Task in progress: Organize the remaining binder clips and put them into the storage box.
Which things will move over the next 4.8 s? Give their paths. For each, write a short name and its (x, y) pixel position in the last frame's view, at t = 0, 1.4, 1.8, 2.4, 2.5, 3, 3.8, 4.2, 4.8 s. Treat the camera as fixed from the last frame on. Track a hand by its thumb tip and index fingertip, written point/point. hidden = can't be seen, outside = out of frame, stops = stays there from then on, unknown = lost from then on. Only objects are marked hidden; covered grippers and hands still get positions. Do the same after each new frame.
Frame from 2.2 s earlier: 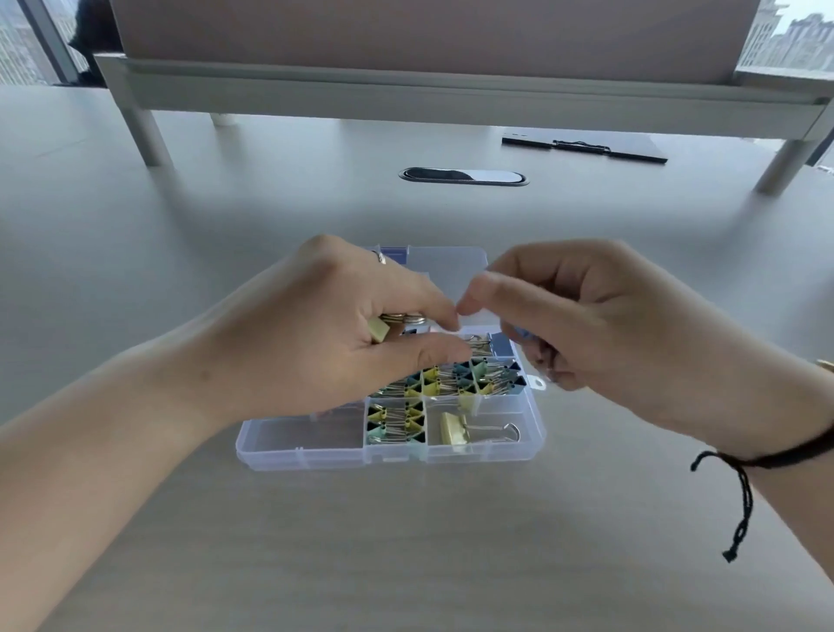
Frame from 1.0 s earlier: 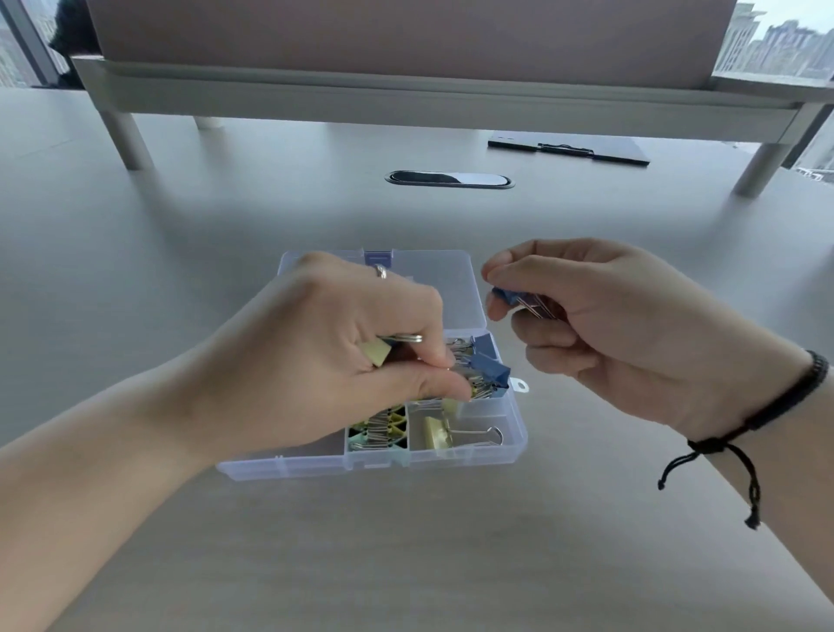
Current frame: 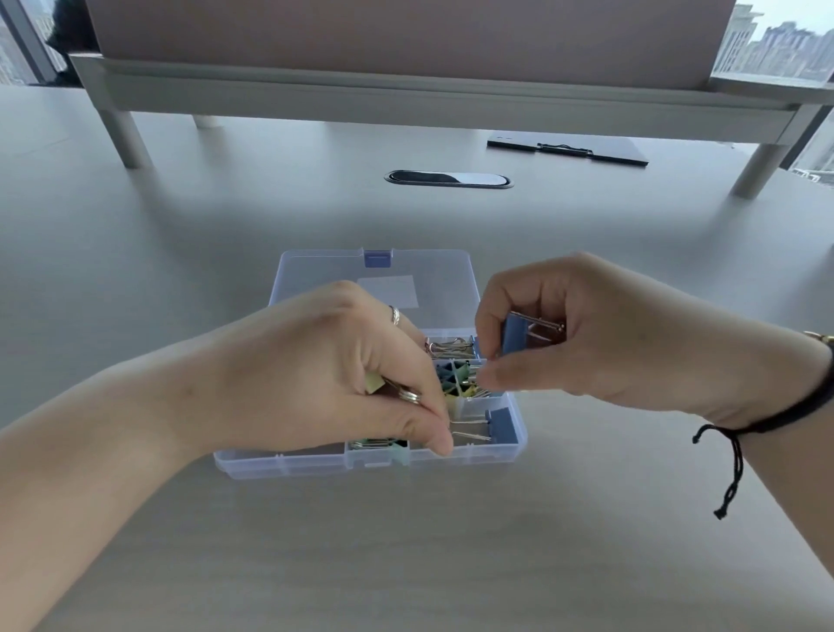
blue binder clip: (520, 334) hidden (439, 370) (441, 337) (442, 340) (430, 406) (434, 423) (429, 423) (439, 395)
pink binder clip: hidden (423, 344) (460, 355) (472, 316) (472, 309) (499, 357) (518, 379) (532, 391) (535, 387)
yellow binder clip: (374, 382) (371, 341) (369, 351) (356, 324) (358, 327) (369, 363) (362, 375) (360, 381) (354, 358)
left hand: (454, 427)/(435, 423) (476, 377)/(468, 366) (468, 403)/(453, 379) (452, 361)/(444, 353) (450, 363)/(440, 355) (453, 457)/(451, 399) (444, 444)/(439, 444) (450, 453)/(461, 415) (451, 416)/(461, 405)
right hand: (471, 385)/(484, 366) (443, 341)/(391, 329) (456, 356)/(439, 379) (486, 338)/(468, 374) (488, 332)/(470, 367) (475, 398)/(479, 397) (487, 445)/(485, 386) (481, 448)/(490, 430) (486, 419)/(492, 432)

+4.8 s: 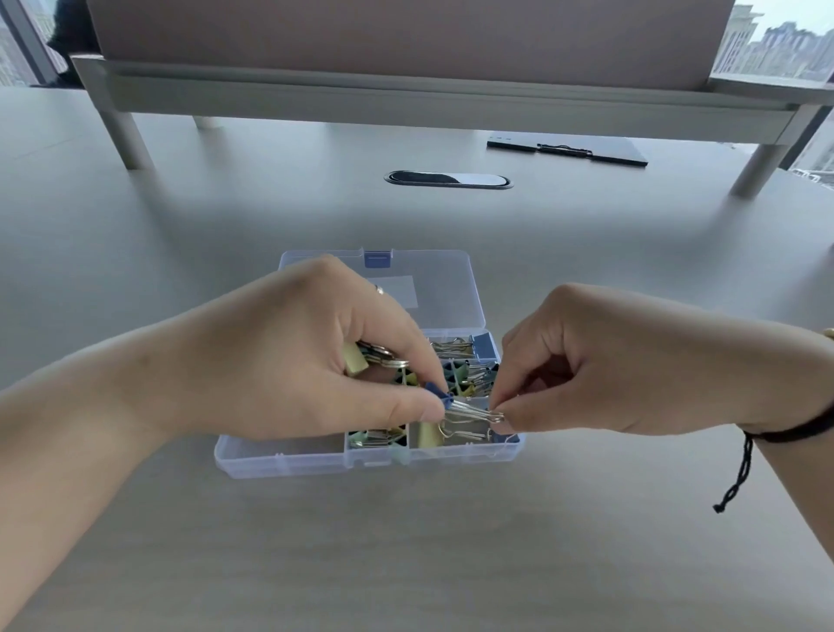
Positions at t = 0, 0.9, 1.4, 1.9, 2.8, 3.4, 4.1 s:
blue binder clip: (439, 395) (433, 435) (421, 426) stops
pink binder clip: (534, 387) (494, 424) (494, 424) (494, 424) hidden hidden hidden
teal binder clip: hidden hidden hidden (220, 306) (181, 450) stops
yellow binder clip: (354, 358) (359, 380) (350, 321) (229, 301) (255, 322) (275, 337) (284, 338)
left hand: (451, 415)/(460, 405) (439, 450)/(454, 441) (436, 343)/(457, 343) (315, 361)/(321, 312) (214, 201)/(247, 290) (262, 237)/(280, 268) (324, 373)/(298, 333)
right hand: (485, 419)/(491, 431) (490, 402)/(469, 407) (448, 371)/(447, 363) (277, 324)/(279, 326) (238, 400)/(254, 384) (239, 291)/(236, 333) (284, 321)/(314, 305)

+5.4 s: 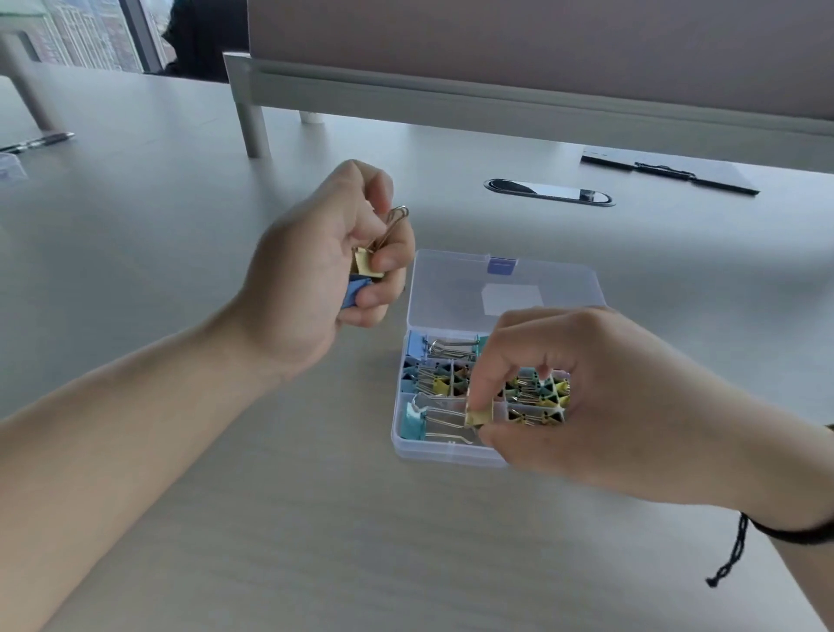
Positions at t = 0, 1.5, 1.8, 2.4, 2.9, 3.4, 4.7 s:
yellow binder clip: (367, 262) (412, 415) stops
blue binder clip: (354, 291) hidden hidden hidden (462, 292) (489, 410) (526, 358)
left hand: (370, 244)/(381, 219) (417, 352)/(442, 340) (416, 375)/(436, 367) (432, 360)/(436, 346) (462, 314)/(483, 271) (467, 363)/(457, 343) (437, 282)/(401, 289)
right hand: (480, 437)/(473, 422) (458, 423)/(471, 431) (451, 425)/(461, 432) (476, 381)/(456, 386) (463, 343)/(471, 290) (464, 462)/(483, 410) (582, 258)/(586, 278)

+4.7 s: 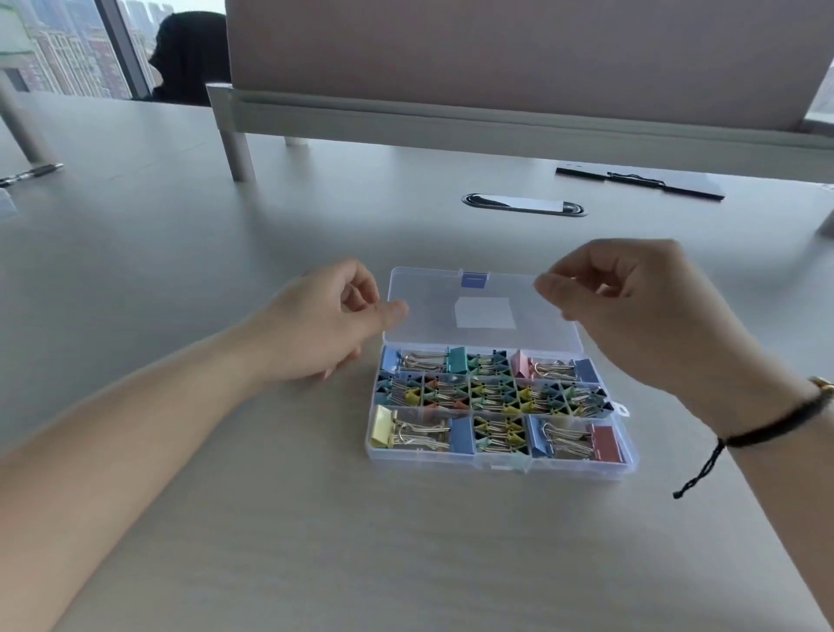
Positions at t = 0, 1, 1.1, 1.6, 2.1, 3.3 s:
clear plastic storage box with hinged lid: (495, 391) (535, 329) (534, 341) (530, 363) (529, 370) (525, 356)
left hand: (409, 299)/(377, 307) (479, 279)/(481, 272) (495, 320)/(498, 300) (507, 407)/(542, 323) (519, 424)/(533, 310) (534, 389)/(530, 295)
right hand: (538, 273)/(544, 291) (593, 279)/(596, 293) (572, 313)/(583, 307) (542, 418)/(516, 305) (530, 452)/(526, 300) (528, 390)/(521, 288)

